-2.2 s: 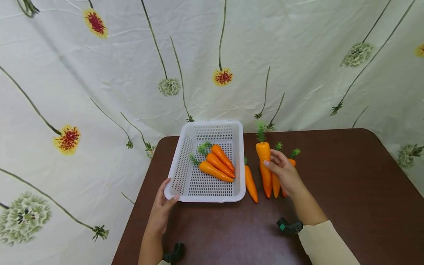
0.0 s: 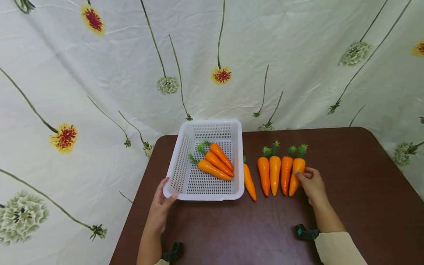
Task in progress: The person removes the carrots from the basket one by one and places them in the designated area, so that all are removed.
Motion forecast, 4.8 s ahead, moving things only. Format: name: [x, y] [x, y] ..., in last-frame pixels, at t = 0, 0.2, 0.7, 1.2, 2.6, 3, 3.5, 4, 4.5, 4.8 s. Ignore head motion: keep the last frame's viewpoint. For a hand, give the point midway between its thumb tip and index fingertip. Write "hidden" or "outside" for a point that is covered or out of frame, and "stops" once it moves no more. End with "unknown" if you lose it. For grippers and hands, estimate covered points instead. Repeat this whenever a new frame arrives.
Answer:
right hand: [292, 169] [291, 170] [291, 170] [296, 165] [261, 160] [250, 160] [236, 159] [221, 163] [212, 164] [209, 162]

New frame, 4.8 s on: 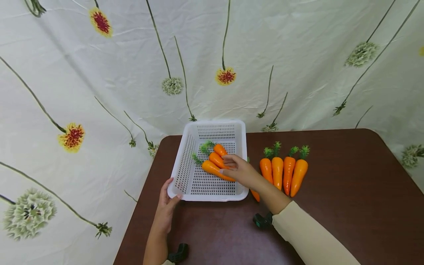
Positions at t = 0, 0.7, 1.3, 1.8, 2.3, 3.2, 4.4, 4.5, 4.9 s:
orange toy carrot: [216, 171] [216, 171] [216, 171] [213, 170] [210, 179] [208, 179] [212, 191] stops
right hand: [212, 163] [206, 163] [201, 165] [199, 167] [197, 175] [195, 174] [192, 186] stops

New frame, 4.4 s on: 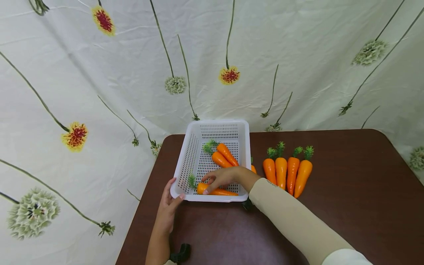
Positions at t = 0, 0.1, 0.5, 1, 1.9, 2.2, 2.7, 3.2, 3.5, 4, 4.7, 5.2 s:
orange toy carrot: [215, 191] [215, 191] [214, 191] [212, 189] [215, 182] [218, 179] [225, 170] [238, 163] [249, 161] [271, 161] [301, 166] [313, 175]
right hand: [194, 186] [194, 187] [193, 187] [194, 185] [198, 178] [201, 174] [210, 162] [226, 155] [236, 152] [261, 152] [293, 154] [306, 161]

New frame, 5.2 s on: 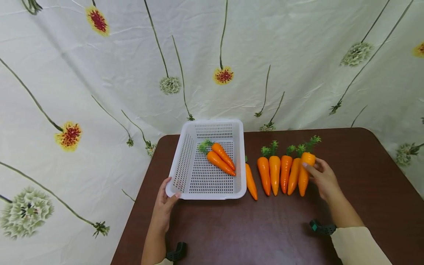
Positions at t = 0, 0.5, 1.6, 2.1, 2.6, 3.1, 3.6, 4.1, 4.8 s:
right hand: [298, 159] [304, 165] [307, 168] [311, 169] [305, 170] [305, 163] [292, 151] [277, 139] [255, 132]

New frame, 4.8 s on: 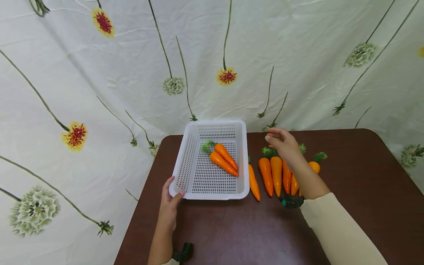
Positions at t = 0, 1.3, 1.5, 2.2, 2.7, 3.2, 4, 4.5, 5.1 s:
orange toy carrot: [226, 155] [226, 155] [226, 155] [229, 156] [229, 156] [225, 161] [218, 168] [217, 165] [212, 160]
left hand: [170, 182] [179, 182] [179, 183] [177, 186] stops
right hand: [258, 132] [222, 135] [220, 135] [218, 143] [217, 150] [212, 158] [209, 165] [208, 163] [204, 158]

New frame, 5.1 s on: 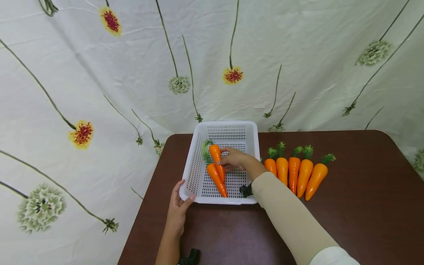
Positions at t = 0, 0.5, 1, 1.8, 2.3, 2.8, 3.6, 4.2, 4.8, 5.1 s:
orange toy carrot: [217, 160] [215, 157] [218, 150] [235, 140] [257, 139] [277, 144] [311, 155] [327, 171] [330, 179] [330, 181]
right hand: [209, 158] [207, 152] [211, 146] [229, 136] [249, 136] [270, 140] [306, 153] [322, 168] [324, 177] [325, 179]

